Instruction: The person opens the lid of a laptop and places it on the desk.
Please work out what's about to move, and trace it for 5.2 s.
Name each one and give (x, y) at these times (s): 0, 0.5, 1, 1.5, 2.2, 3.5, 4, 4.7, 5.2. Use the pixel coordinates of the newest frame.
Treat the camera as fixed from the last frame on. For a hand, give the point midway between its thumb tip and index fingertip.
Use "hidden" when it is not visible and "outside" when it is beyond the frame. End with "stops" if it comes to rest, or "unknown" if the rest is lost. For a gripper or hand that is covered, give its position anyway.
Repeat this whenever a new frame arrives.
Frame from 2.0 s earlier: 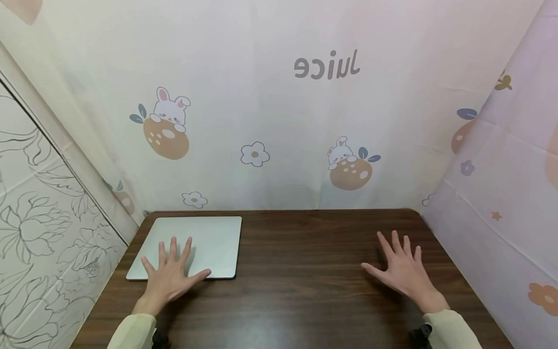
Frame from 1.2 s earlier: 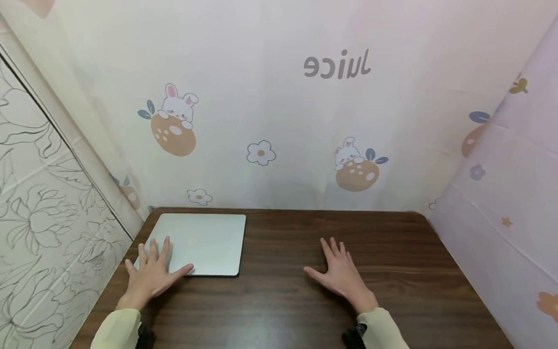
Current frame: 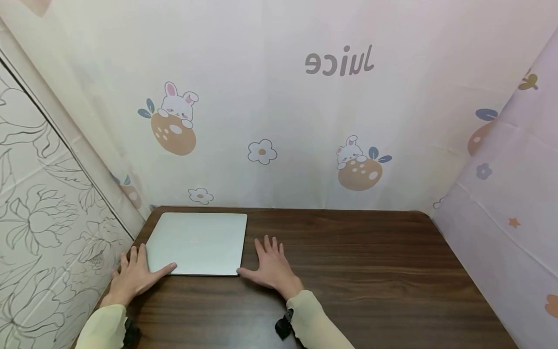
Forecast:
silver laptop: (196, 242) (196, 242) (197, 242) (202, 243) (210, 244) (220, 245) (228, 248) (242, 250) (249, 251)
left hand: (162, 255) (160, 257) (163, 263) (166, 263) (177, 263) (184, 262) (193, 265) (207, 268) (213, 270)
right hand: (255, 255) (244, 258) (243, 260) (247, 260) unknown

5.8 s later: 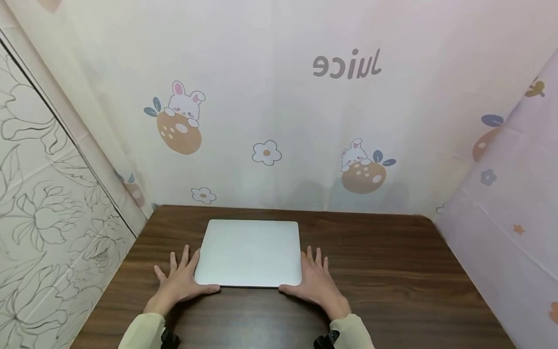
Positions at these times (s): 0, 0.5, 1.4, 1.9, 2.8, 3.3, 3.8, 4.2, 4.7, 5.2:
silver laptop: (250, 252) (253, 252) (266, 255) (272, 257) (279, 258) (285, 259) (289, 260) (294, 260) (299, 261) (301, 261)
left hand: (216, 269) (219, 270) (231, 272) unknown
right hand: (299, 269) (302, 268) (316, 272) (322, 273) unknown

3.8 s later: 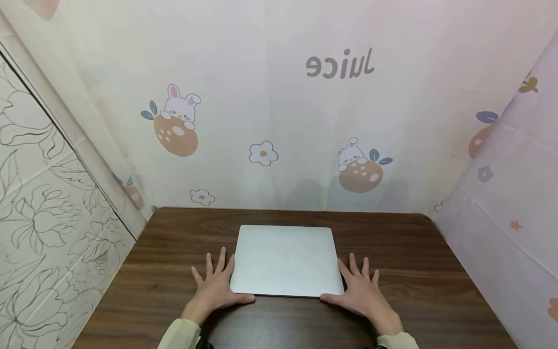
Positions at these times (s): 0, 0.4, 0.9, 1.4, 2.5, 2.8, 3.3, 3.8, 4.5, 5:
silver laptop: (287, 260) (291, 260) (297, 261) stops
right hand: (340, 278) (344, 278) (351, 280) (353, 280) (354, 279) (355, 278) (347, 272) (327, 286) (316, 294) (316, 293)

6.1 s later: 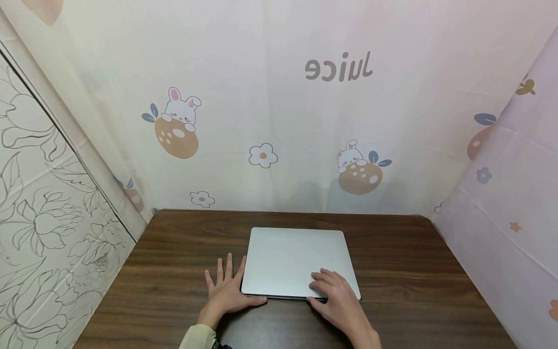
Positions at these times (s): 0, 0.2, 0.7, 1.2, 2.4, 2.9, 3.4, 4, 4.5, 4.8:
right hand: (317, 296) (318, 295) (319, 292) (319, 288) (318, 279) (319, 275) (318, 271) (320, 268) (320, 262) (320, 258)

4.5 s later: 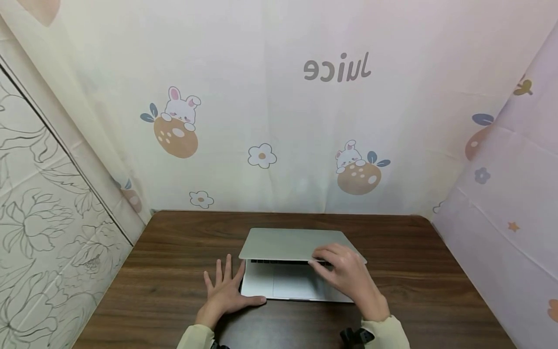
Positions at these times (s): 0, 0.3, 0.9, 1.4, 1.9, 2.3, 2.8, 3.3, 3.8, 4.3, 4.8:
right hand: (319, 262) (318, 258) (318, 251) (318, 248) (318, 244) (318, 242) (318, 238) (318, 233) (318, 227) (317, 225) (317, 221)

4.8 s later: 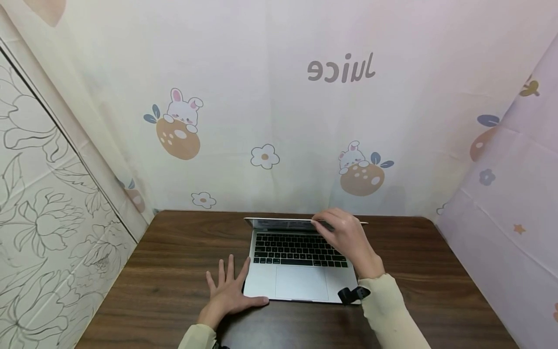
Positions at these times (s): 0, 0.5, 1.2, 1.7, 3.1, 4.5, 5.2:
silver laptop: (301, 258) (302, 256) (301, 255) (302, 254) (301, 250) stops
right hand: (322, 223) (322, 219) (321, 214) (321, 210) (320, 199) (319, 194) (319, 191)

